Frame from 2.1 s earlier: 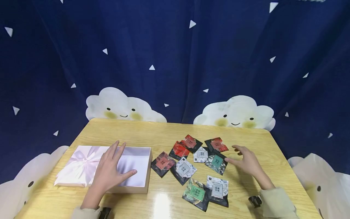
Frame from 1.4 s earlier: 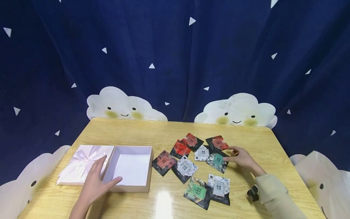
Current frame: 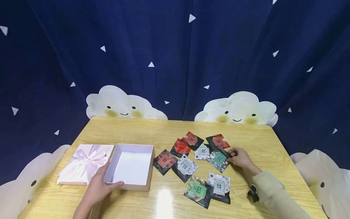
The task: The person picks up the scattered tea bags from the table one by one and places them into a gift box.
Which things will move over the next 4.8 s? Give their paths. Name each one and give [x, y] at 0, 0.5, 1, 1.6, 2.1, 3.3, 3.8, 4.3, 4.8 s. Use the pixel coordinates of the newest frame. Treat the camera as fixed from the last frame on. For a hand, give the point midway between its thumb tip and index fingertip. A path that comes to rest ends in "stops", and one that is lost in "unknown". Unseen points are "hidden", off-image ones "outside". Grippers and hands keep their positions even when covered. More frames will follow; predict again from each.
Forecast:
teal and black tea bag: [219, 159] [221, 155] [218, 147] [201, 146] [184, 144] [141, 155] [130, 160] [132, 167] [133, 167]
right hand: [230, 157] [233, 151] [231, 146] [214, 142] [198, 140] [153, 148] [142, 152] [145, 154] [160, 150]

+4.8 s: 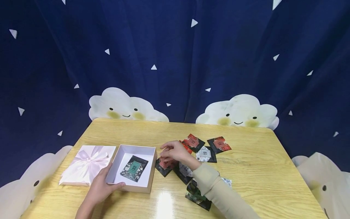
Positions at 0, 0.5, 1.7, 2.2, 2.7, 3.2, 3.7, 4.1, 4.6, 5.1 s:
right hand: [162, 152] [178, 149] [215, 138] [220, 139] [221, 139] [222, 142] [224, 143] [228, 141] [232, 139] [233, 138]

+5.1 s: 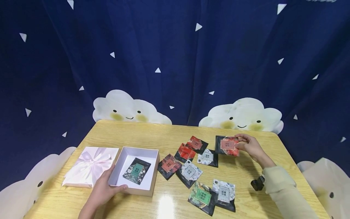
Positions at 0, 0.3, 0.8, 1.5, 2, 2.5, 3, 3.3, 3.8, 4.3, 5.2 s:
red and black tea bag: [227, 145] [224, 145] [216, 145] [202, 145] [187, 147] [172, 150] [153, 156] [144, 162] [139, 165] [139, 171] [139, 171]
right hand: [237, 141] [234, 140] [226, 139] [211, 138] [197, 140] [182, 142] [162, 148] [153, 154] [148, 158] [148, 158] [164, 160]

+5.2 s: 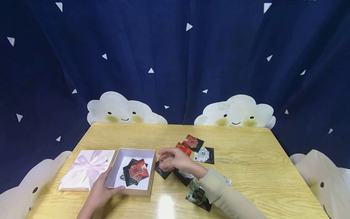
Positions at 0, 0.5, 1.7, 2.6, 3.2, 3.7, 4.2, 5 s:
white and black tea bag: [228, 182] [228, 182] [228, 182] [228, 182] [224, 187] [225, 186] [224, 179] [219, 166]
right hand: [161, 159] [176, 158] [209, 168] [221, 182] [225, 184] [227, 178] [231, 171] [229, 160]

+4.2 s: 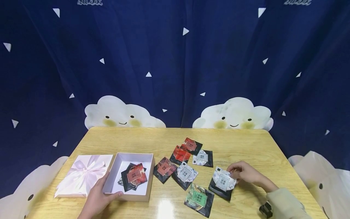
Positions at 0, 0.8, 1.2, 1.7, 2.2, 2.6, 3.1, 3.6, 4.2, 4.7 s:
white and black tea bag: [223, 183] [218, 168] [211, 162] [201, 156] [188, 149] [179, 146] [168, 145] [154, 149] [139, 163] [132, 170]
right hand: [230, 173] [228, 163] [222, 157] [211, 153] [199, 145] [190, 141] [179, 140] [166, 144] [149, 156] [141, 163]

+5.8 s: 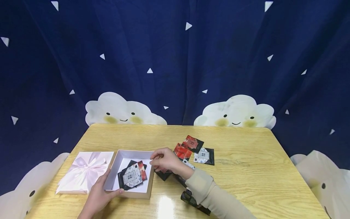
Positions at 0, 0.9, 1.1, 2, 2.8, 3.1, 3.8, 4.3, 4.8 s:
white and black tea bag: [204, 156] [204, 156] [204, 156] [204, 156] [204, 155] [205, 155] [207, 155] [216, 153] [214, 150]
right hand: [151, 162] [171, 161] [178, 159] [201, 152] [209, 153] [211, 155] [216, 151] [224, 147] [224, 144]

